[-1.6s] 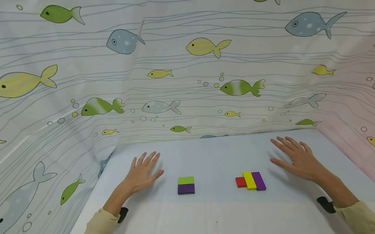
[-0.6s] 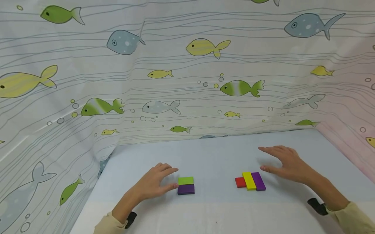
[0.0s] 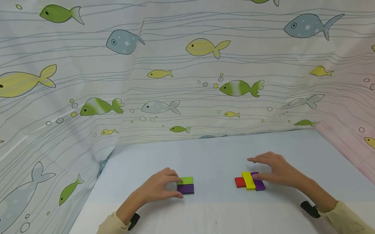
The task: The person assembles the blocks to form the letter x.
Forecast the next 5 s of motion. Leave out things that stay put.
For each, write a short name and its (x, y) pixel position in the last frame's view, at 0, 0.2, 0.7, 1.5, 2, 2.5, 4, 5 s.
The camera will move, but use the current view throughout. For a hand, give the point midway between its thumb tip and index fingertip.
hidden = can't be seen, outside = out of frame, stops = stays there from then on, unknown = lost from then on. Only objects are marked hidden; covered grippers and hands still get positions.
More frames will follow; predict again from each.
small red square block: (240, 182) (240, 182) (240, 182) (240, 182) (239, 183) (239, 183) (223, 177) (219, 178)
right hand: (248, 170) (245, 173) (241, 178) (237, 185) (236, 185) (236, 186) (220, 179) (215, 180)

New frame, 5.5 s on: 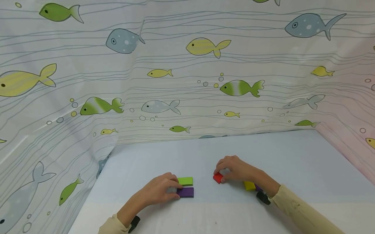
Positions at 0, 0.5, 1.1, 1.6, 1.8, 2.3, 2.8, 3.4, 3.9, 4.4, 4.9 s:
dark purple rectangular block: (185, 192) (186, 193) (190, 192) (196, 188) (199, 188) (205, 183) (208, 183) (210, 184) (211, 185) stops
left hand: (177, 195) (178, 197) (181, 196) (189, 192) (192, 192) (199, 188) (202, 187) (205, 189) (206, 191) (207, 190) (213, 181)

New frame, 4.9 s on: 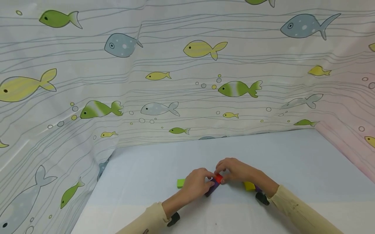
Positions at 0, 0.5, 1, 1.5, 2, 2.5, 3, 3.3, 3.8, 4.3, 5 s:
right hand: (214, 181) (215, 180) (215, 178) (225, 177) (233, 179) (241, 180) (243, 182) (242, 183) stops

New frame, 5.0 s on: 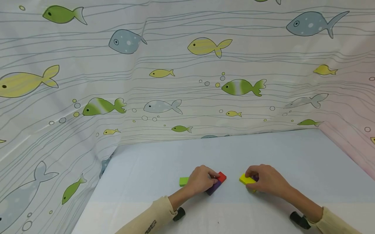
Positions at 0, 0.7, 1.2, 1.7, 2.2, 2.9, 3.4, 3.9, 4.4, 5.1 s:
yellow rectangular block: (248, 182) (242, 182) (235, 184) (231, 185) stops
right hand: (244, 183) (237, 183) (230, 185) (226, 187) (225, 187) (224, 184) (224, 186) (223, 182) stops

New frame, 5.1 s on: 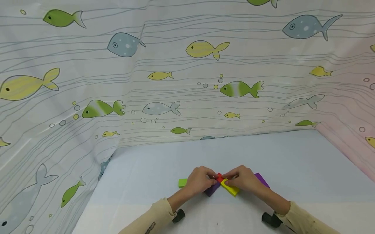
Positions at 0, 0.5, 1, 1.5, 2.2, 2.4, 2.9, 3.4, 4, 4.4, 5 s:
lime green rectangular block: (183, 183) (183, 183) (183, 183) (183, 183) (188, 182) (188, 183) (188, 182) (190, 179) (196, 173) (202, 171) (207, 169)
left hand: (214, 181) (210, 177) (201, 180) (190, 183) (186, 184) (185, 184) (185, 185) (187, 182) (192, 175) (199, 172) (205, 170)

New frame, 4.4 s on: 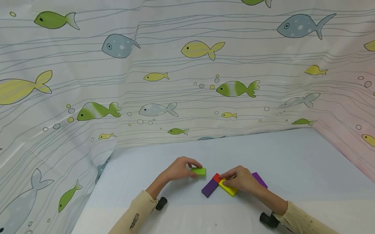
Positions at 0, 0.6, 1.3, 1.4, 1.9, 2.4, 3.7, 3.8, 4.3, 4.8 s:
lime green rectangular block: (199, 172) (204, 170) (207, 172) (207, 172) (208, 172) stops
left hand: (196, 173) (202, 171) (205, 174) (205, 174) (205, 174) (206, 174) (209, 181) stops

